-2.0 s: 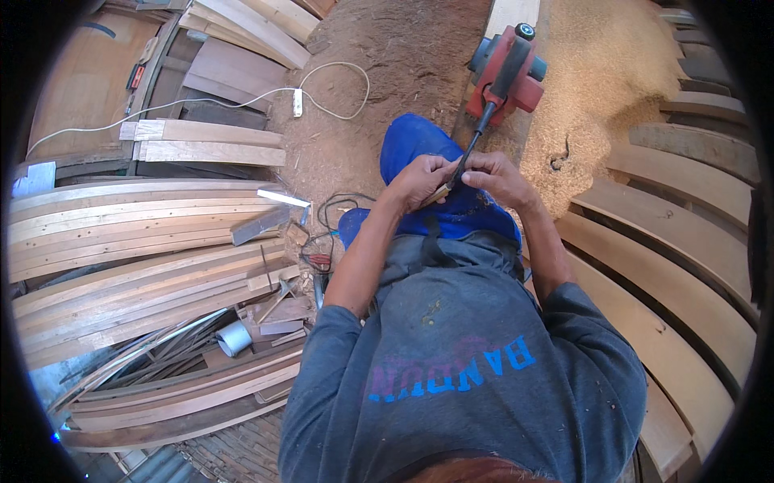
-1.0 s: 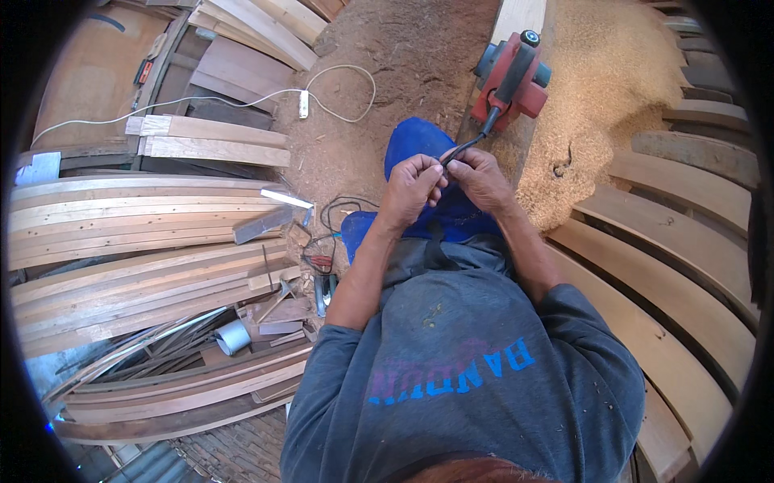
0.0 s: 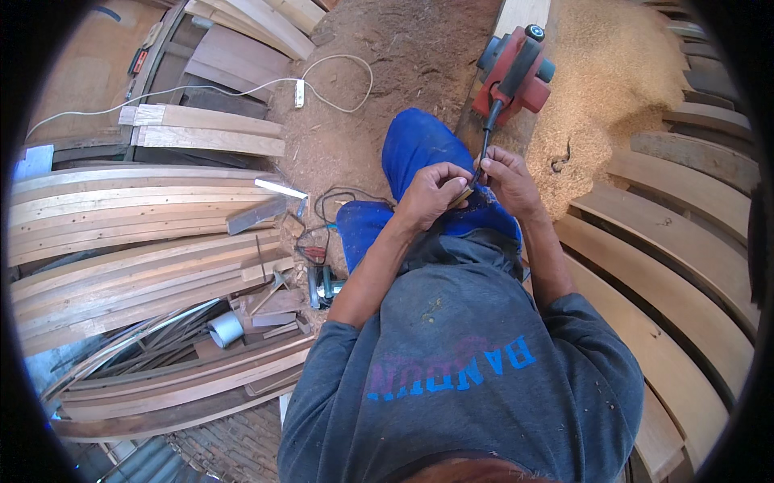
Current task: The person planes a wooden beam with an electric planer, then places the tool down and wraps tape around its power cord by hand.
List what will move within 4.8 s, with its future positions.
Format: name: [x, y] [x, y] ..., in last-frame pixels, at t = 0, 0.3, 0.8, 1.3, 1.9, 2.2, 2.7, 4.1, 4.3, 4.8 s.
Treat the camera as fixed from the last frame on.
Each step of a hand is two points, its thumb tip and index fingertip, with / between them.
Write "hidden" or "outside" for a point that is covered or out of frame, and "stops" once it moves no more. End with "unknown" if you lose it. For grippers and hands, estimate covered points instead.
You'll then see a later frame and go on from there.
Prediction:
black power cord: [478, 173] [474, 170] [473, 167] [470, 161] [467, 170] [464, 160] [464, 168] [452, 146] [453, 154] [461, 167]
left hand: [466, 179]/[470, 178] [464, 180]/[460, 177] [460, 177]/[456, 177] [457, 175]/[454, 179] [460, 170]/[459, 179] [456, 166]/[454, 174] [457, 168]/[458, 177] [443, 156]/[445, 164] [447, 165]/[447, 167] [454, 174]/[451, 174]
right hand: [484, 161]/[480, 163] [478, 161]/[482, 169] [475, 162]/[483, 171] [471, 161]/[476, 167] [472, 165]/[475, 169] [469, 155]/[474, 162] [473, 162]/[467, 160] [456, 152]/[451, 152] [459, 158]/[454, 156] [467, 172]/[466, 165]

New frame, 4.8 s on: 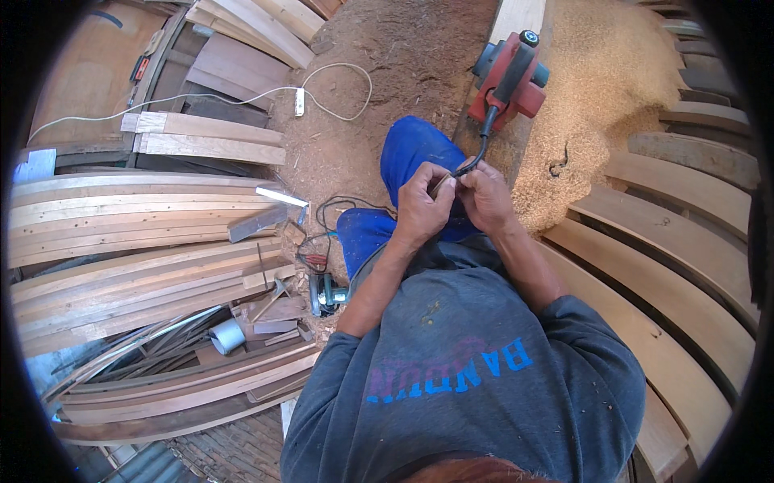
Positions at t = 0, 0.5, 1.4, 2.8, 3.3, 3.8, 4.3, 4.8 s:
black power cord: [457, 173] [458, 171] [475, 183] [450, 161] [457, 166] [461, 162] stops
left hand: [451, 180]/[448, 180] [448, 180]/[451, 166] [469, 188]/[472, 196] [441, 163]/[446, 173] [449, 176]/[450, 177] [453, 170]/[447, 171] [455, 171]/[450, 174] [455, 172]/[456, 168]
right hand: [464, 178]/[462, 171] [479, 172]/[478, 178] [481, 171]/[470, 168] [462, 161]/[449, 156] [468, 158]/[461, 159] [463, 162]/[469, 170] [466, 166]/[470, 174] [474, 149]/[464, 152]

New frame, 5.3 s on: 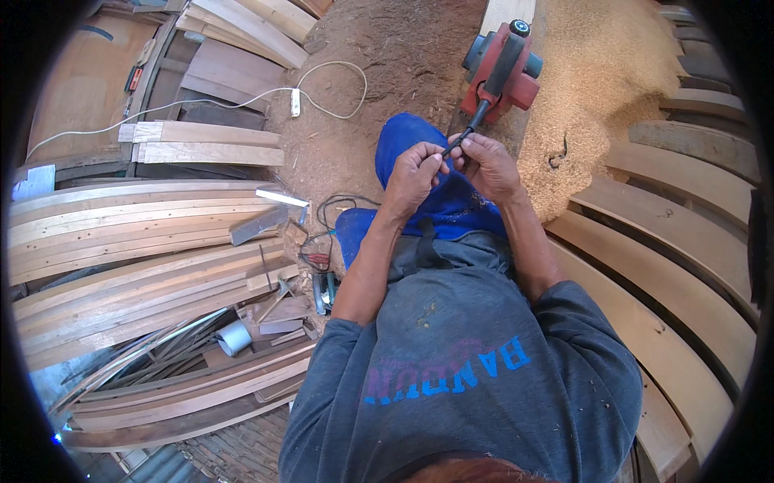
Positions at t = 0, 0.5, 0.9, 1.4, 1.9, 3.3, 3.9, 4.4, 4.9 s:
black power cord: [449, 150] [449, 160] [439, 162] [436, 156] [452, 175] stops
left hand: [438, 156]/[447, 159] [438, 171]/[445, 170] [427, 176]/[437, 178] [428, 167]/[430, 163] [442, 186]/[440, 179] [455, 174]/[454, 178] [450, 172]/[450, 178] [447, 177]/[445, 177] [449, 178]/[446, 183]
right hand: [466, 141]/[454, 139] [469, 139]/[459, 141] [466, 136]/[456, 136] [452, 157]/[444, 158] [465, 161]/[461, 148] [466, 166]/[468, 171] [451, 185]/[455, 187] [453, 188]/[458, 192] [456, 190]/[464, 192]

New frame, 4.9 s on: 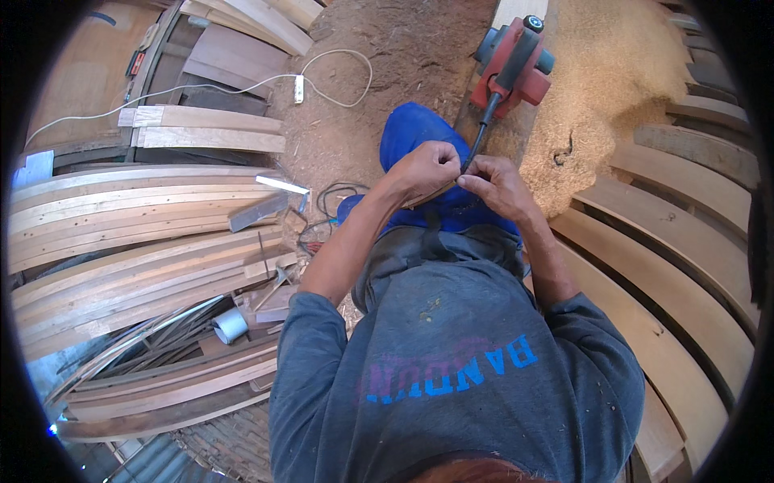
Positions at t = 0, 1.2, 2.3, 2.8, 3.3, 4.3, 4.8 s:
right hand: [463, 181]/[470, 183] [463, 158]/[457, 158] [463, 160]/[464, 166] [462, 160]/[461, 160] [463, 167]/[450, 155] [460, 177]/[466, 183] [466, 171]/[472, 173]

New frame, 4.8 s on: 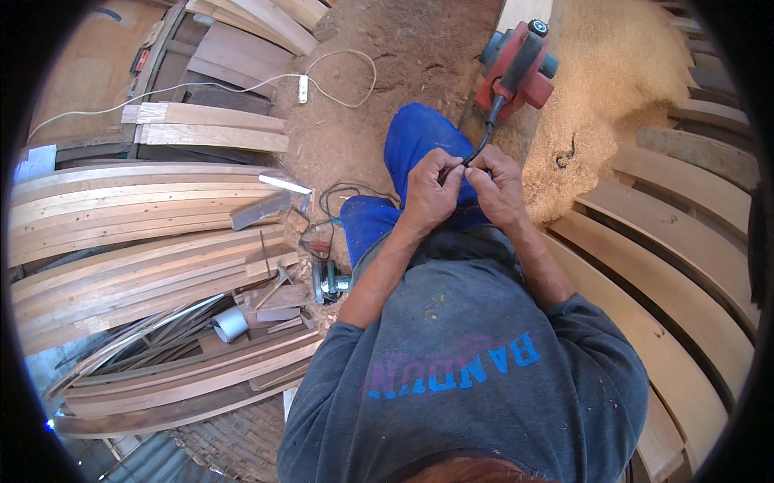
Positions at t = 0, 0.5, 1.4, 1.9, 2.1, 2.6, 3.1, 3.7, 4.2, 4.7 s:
black power cord: [466, 162] [459, 158] [485, 174] [476, 164] [464, 157] [462, 159] [464, 157] [454, 167] [451, 162] [451, 149]
left hand: [458, 168]/[457, 165] [453, 161]/[457, 160] [481, 182]/[474, 180] [468, 178]/[464, 178] [457, 163]/[462, 172] [451, 160]/[454, 161] [460, 171]/[457, 159] [423, 143]/[433, 159] [435, 161]/[422, 143] [447, 157]/[442, 158]
right hand: [472, 171]/[477, 173] [466, 168]/[460, 159] [490, 177]/[495, 185] [515, 150]/[513, 158] [492, 156]/[493, 162] [485, 161]/[484, 165] [476, 177]/[459, 167] [478, 162]/[471, 160] [459, 145]/[453, 151] [451, 138]/[451, 147]

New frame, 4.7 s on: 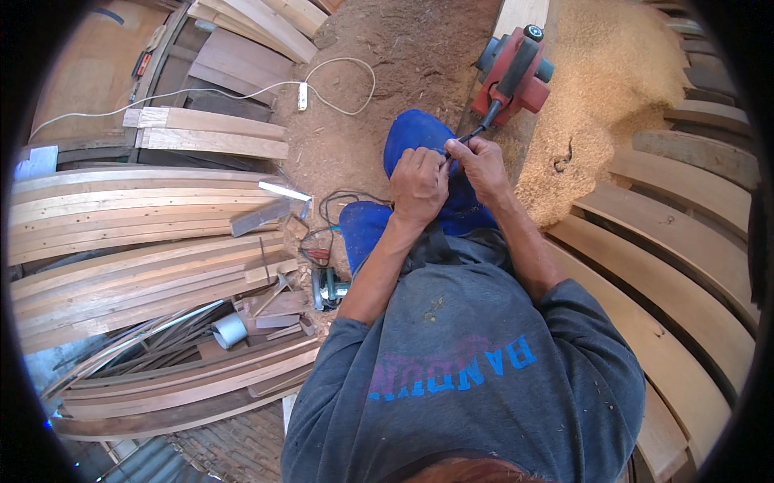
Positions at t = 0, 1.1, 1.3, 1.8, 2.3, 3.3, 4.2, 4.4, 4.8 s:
left hand: [445, 163]/[440, 163] [440, 157]/[439, 151] [439, 148]/[442, 150] [441, 152]/[445, 156] [440, 161]/[441, 164] [439, 178]/[437, 169] [440, 162]/[435, 164] [443, 153]/[439, 157] [444, 160]/[446, 166]
right hand: [448, 144]/[449, 153] [463, 136]/[452, 144] [465, 151]/[464, 147] [461, 151]/[458, 140] [453, 152]/[457, 148] [460, 164]/[447, 170] [447, 160]/[451, 170] [451, 154]/[457, 163] [455, 162]/[454, 168]

